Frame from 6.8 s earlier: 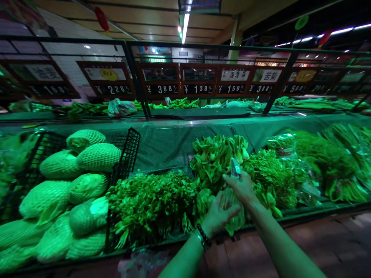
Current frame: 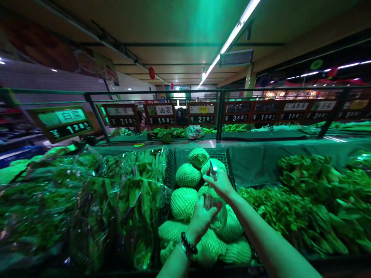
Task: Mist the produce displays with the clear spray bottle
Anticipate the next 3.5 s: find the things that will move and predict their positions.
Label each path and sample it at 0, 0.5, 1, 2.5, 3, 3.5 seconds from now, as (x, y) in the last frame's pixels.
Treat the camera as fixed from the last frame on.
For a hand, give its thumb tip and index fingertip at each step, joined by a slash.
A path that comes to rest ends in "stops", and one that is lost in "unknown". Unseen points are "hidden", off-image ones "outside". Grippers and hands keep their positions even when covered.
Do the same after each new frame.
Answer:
clear spray bottle: (214, 201) (203, 226) outside (191, 204) (184, 275) outside
right hand: (203, 176)/(206, 174) (188, 201)/(192, 195) (202, 249)/(205, 245) (182, 184)/(189, 184) (172, 239)/(178, 238) outside

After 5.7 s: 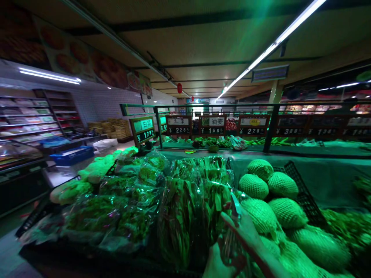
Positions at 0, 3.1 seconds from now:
clear spray bottle: (234, 240) (190, 221)
right hand: (223, 213)/(226, 210) (181, 201)/(184, 198)

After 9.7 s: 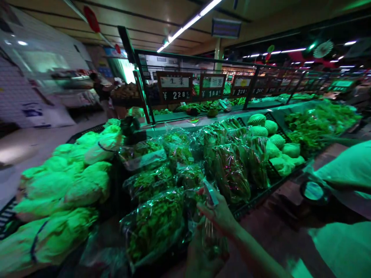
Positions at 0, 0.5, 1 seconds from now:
clear spray bottle: (212, 229) (223, 249) (192, 222)
left hand: (227, 245)/(217, 227) outside/(226, 240) (209, 251)/(192, 217)
right hand: (199, 204)/(199, 194) (206, 219)/(207, 212) (176, 198)/(181, 192)

